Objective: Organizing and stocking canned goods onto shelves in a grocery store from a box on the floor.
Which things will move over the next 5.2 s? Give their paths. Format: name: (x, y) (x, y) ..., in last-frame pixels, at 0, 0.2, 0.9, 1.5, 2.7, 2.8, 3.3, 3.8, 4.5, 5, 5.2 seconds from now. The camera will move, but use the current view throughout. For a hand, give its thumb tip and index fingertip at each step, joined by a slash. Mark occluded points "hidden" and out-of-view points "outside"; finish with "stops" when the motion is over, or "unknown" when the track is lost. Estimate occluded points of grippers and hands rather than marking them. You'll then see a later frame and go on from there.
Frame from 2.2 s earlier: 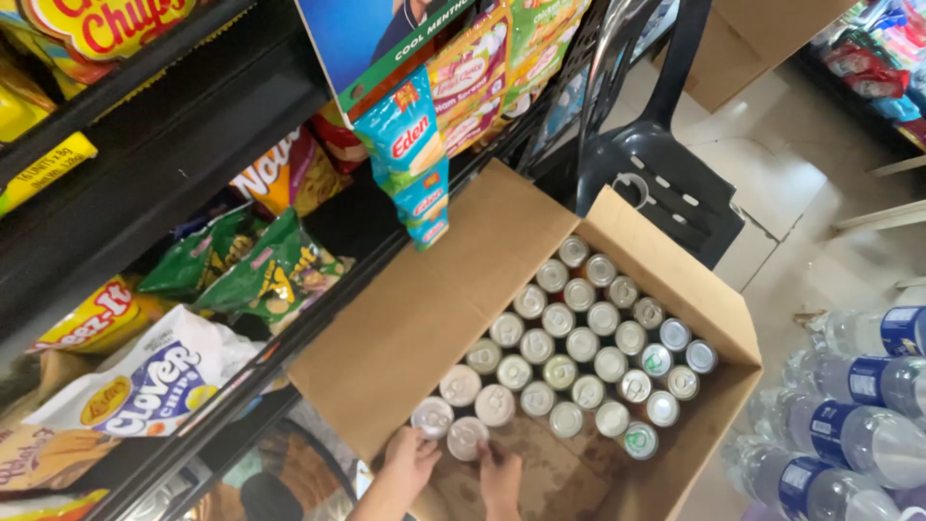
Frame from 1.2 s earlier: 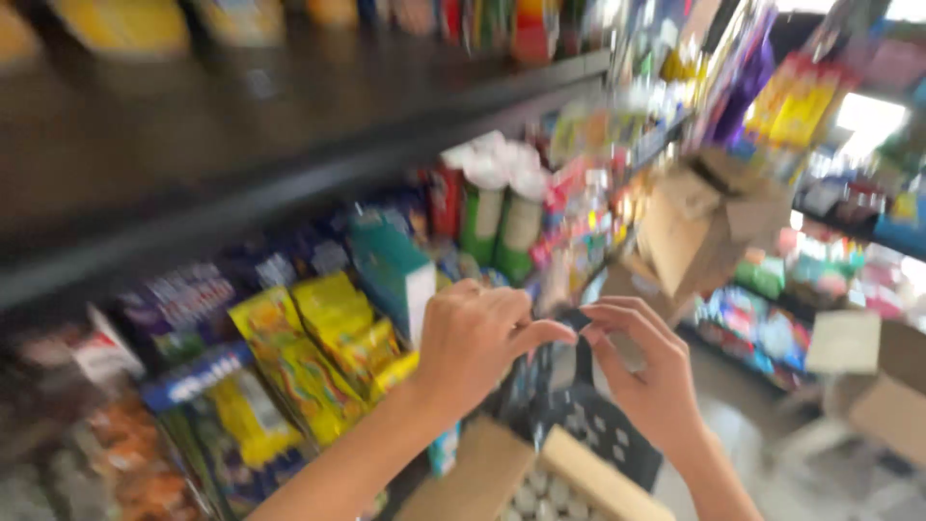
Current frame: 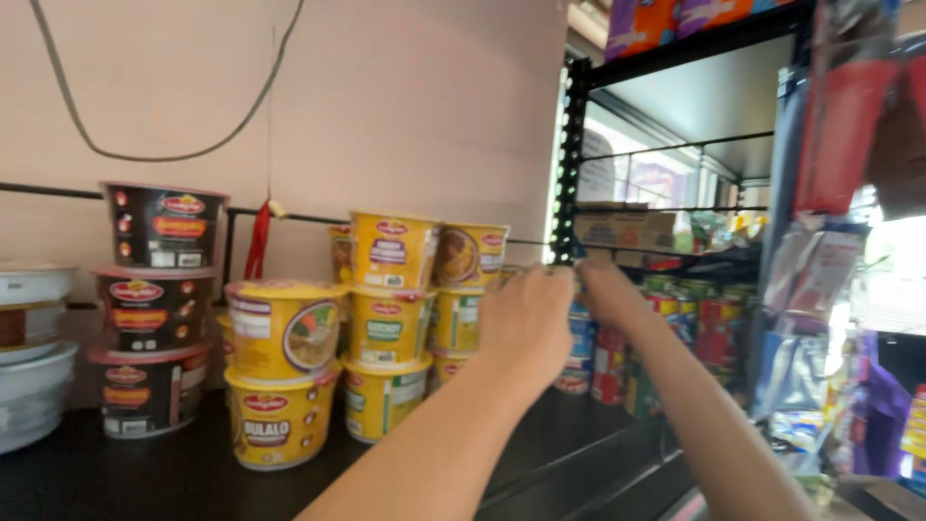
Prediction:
silver-topped can with yellow-green label: hidden (571, 276) (558, 311) (549, 305) outside outside outside outside outside outside outside
wide pull-tab can with blue label: hidden hidden hidden (586, 294) outside outside outside outside outside outside outside
left hand: (550, 310)/(556, 294) (553, 320)/(561, 299) (590, 351)/(535, 243) (562, 327)/(516, 242) outside outside outside outside outside outside outside
right hand: (583, 291)/(580, 266) (583, 282)/(590, 266) (566, 321)/(551, 263) (588, 328)/(578, 294) outside outside outside outside outside outside outside

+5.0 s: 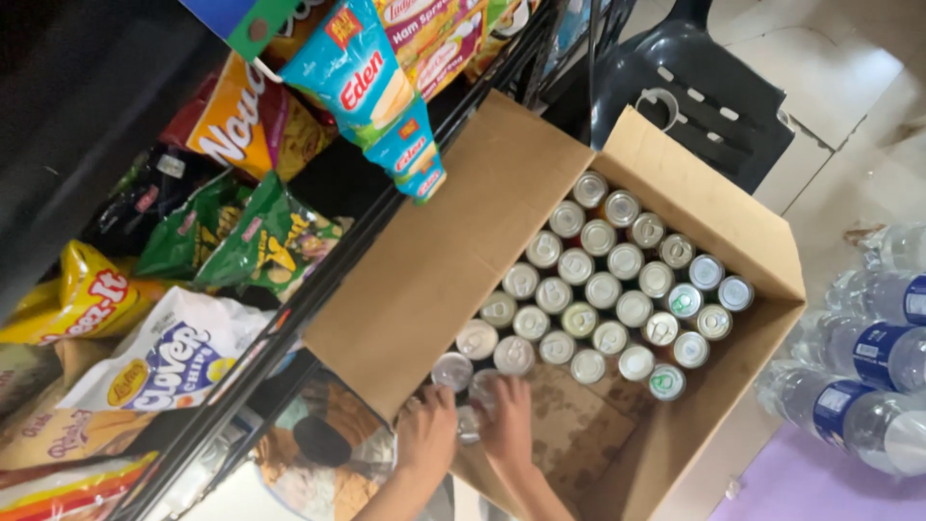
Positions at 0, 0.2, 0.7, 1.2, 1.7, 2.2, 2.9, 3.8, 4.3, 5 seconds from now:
silver-topped can with yellow-green label: (427, 415) (419, 415) (419, 409) (425, 404) (420, 404) (421, 403) (431, 386) (428, 403) hidden hidden
left hand: (440, 415)/(433, 390) (445, 443)/(435, 389) (443, 430)/(436, 389) (439, 407)/(433, 386) (432, 403)/(431, 374) (441, 391)/(444, 386) (469, 397)/(494, 358) (508, 397)/(508, 393) unknown
right hand: (483, 395)/(495, 382) (467, 392)/(447, 346) (468, 384)/(446, 344) (479, 383)/(446, 341) (468, 371)/(447, 341) (493, 405)/(502, 396) (520, 380)/(495, 377) (609, 391)/(604, 378) unknown

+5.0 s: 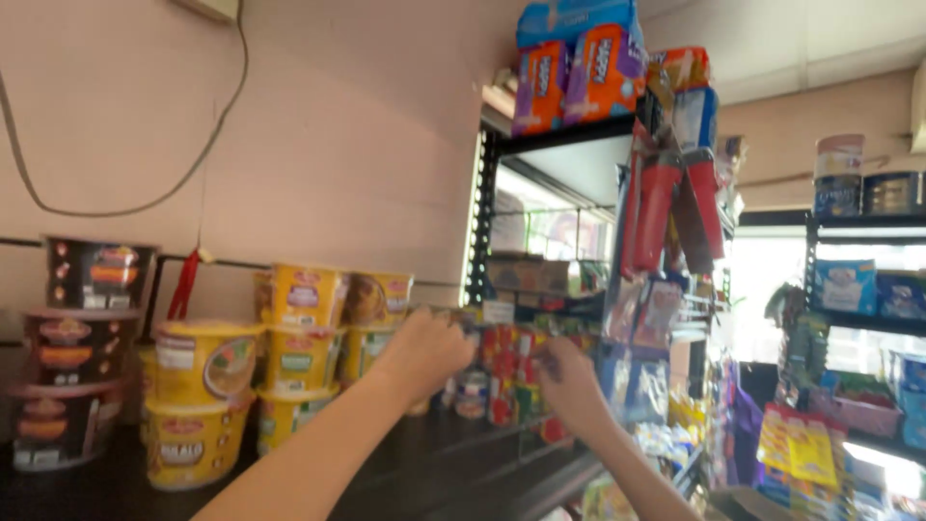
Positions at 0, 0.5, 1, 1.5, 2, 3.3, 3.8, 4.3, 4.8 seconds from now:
blue and white can: hidden hidden hidden (385, 442) (401, 447) (362, 468) stops
orange-labelled can: hidden hidden hidden (440, 332) (452, 354) (397, 442) (401, 446) (406, 442) (432, 400)
navy and white can with gold lid: hidden hidden hidden hidden hidden hidden (470, 383) (458, 391) (481, 349)
left hand: (453, 353)/(452, 353) (432, 367)/(440, 359) (434, 383)/(442, 362) (408, 412)/(415, 380) (413, 424)/(419, 408) (401, 433)/(410, 401) (412, 421)/(420, 407) (437, 434)/(421, 407) (440, 396)/(440, 363)
right hand: (538, 363)/(537, 350) (504, 391)/(497, 386) (463, 401)/(459, 392) (427, 390)/(417, 380) (465, 354)/(462, 325) (423, 396)/(406, 384) (460, 405)/(457, 369) (442, 394)/(450, 382) (483, 382)/(482, 334)

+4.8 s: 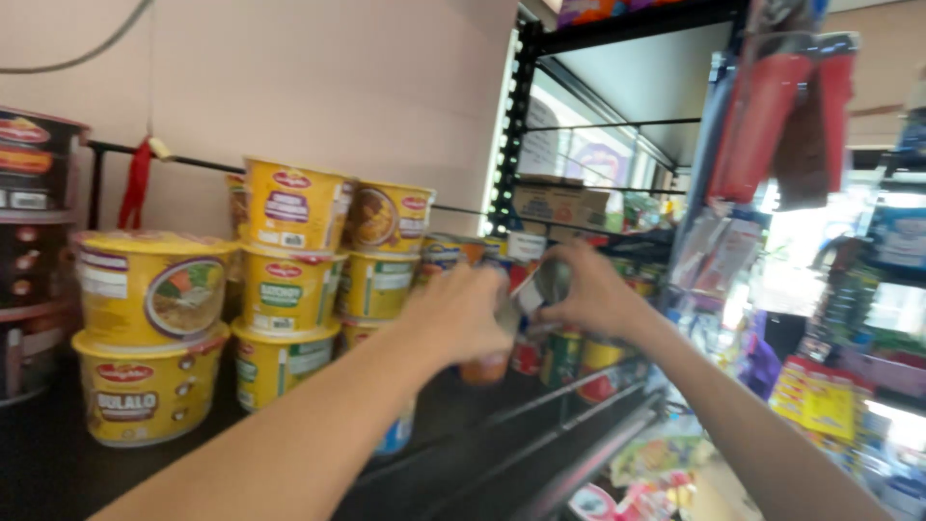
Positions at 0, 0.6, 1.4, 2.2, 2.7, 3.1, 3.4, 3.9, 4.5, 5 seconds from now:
orange-labelled can: (488, 347) outside outside outside outside outside outside outside hidden hidden
navy and white can with gold lid: (537, 291) outside outside outside outside outside outside outside hidden hidden
left hand: (499, 343)/(497, 303) outside outside outside outside outside outside outside outside outside/(562, 515)
right hand: (538, 330)/(538, 273) outside outside outside outside outside outside outside outside outside/(620, 507)

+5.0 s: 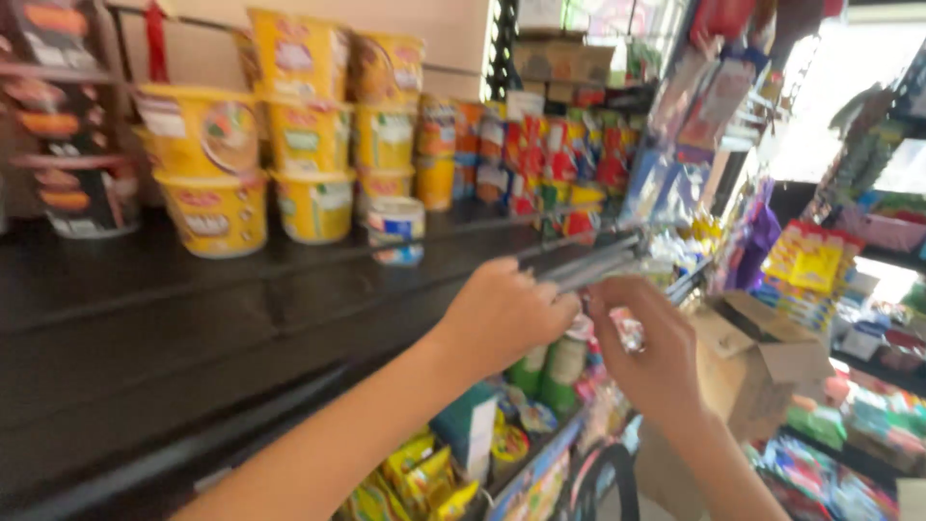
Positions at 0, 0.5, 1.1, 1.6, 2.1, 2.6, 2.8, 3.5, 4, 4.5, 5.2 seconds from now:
blue Vienna sausage can: (492, 140) (492, 140) (486, 179) (486, 188) (481, 177) (452, 47) (351, 75) (384, 129) (400, 132) stops
blue Vienna sausage can: (491, 184) (491, 184) (491, 184) (491, 184) (491, 184) (491, 184) (492, 197) (495, 225) (504, 222) (497, 216) (488, 209)
left hand: (565, 329)/(551, 315) (405, 179)/(403, 186) (409, 247)/(407, 246) (413, 249)/(405, 253) (408, 242)/(402, 242) (419, 201)/(360, 116) (437, 173)/(343, 84) (439, 189)/(379, 136) (455, 196)/(410, 139) stops
right hand: (600, 317)/(599, 302) (512, 146)/(520, 138) (496, 170)/(495, 167) (493, 184)/(494, 163) (481, 174)/(488, 147) (494, 46)/(519, 42) (422, 112)/(437, 91) (486, 245)/(484, 225) (496, 231)/(501, 227) (485, 224)/(488, 214) (478, 234)/(475, 193)

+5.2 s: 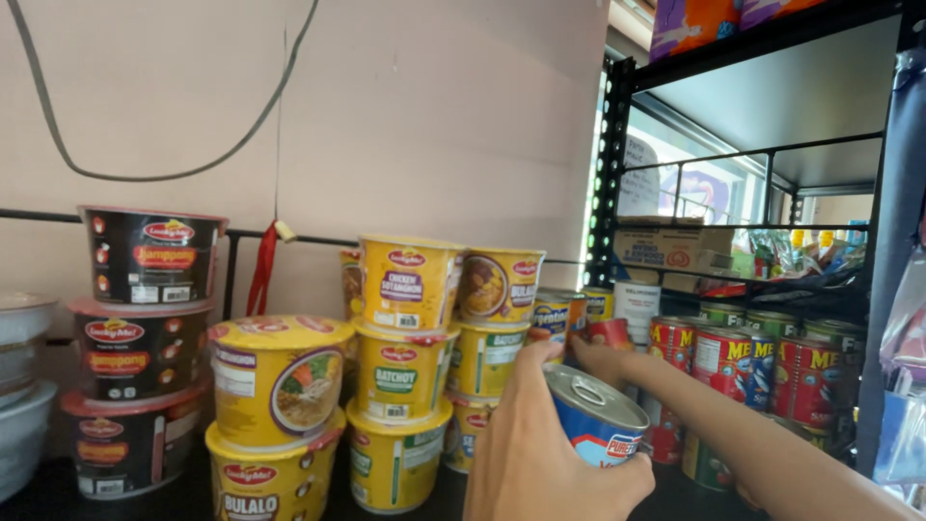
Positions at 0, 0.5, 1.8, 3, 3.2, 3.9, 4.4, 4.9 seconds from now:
blue Vienna sausage can: (595, 421) (581, 408) hidden hidden hidden hidden hidden hidden
blue Vienna sausage can: (590, 357) (642, 343) hidden hidden hidden hidden hidden hidden
left hand: (633, 453)/(540, 337) (613, 406)/(535, 311) unknown
right hand: (578, 388)/(570, 336) (650, 358)/(630, 291) unknown

